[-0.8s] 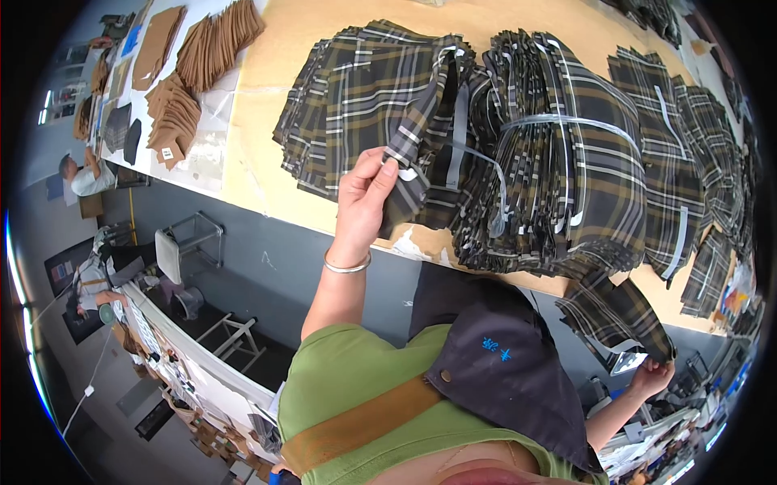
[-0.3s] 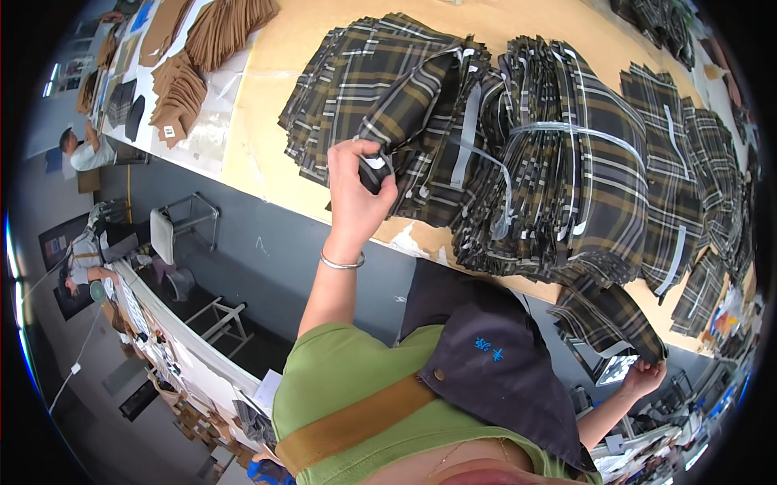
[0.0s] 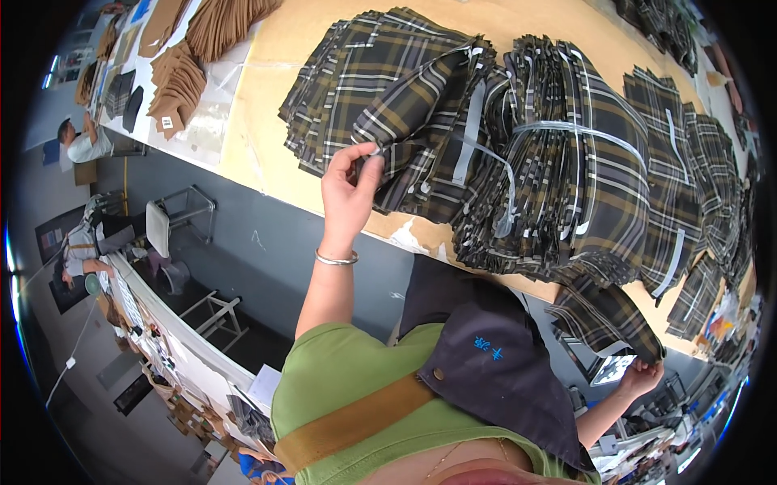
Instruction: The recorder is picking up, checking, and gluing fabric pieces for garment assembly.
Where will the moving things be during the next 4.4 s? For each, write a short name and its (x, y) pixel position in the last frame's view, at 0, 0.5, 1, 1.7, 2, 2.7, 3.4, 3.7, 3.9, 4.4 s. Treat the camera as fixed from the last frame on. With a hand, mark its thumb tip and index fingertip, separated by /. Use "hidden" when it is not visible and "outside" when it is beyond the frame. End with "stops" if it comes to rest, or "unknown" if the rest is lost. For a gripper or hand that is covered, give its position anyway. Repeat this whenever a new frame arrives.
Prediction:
layered bunch of plaid fabric panels: (401, 107) (400, 111) (399, 113) (337, 105) (325, 118) (319, 113) (296, 116) stops
left hand: (387, 169)/(370, 149) (355, 158)/(356, 150) (348, 146)/(350, 146) (302, 103)/(294, 81) (468, 82)/(466, 68) (406, 42)/(402, 41) (441, 46)/(457, 34) (464, 75)/(474, 57) (463, 68)/(472, 59) (462, 61)/(472, 49)

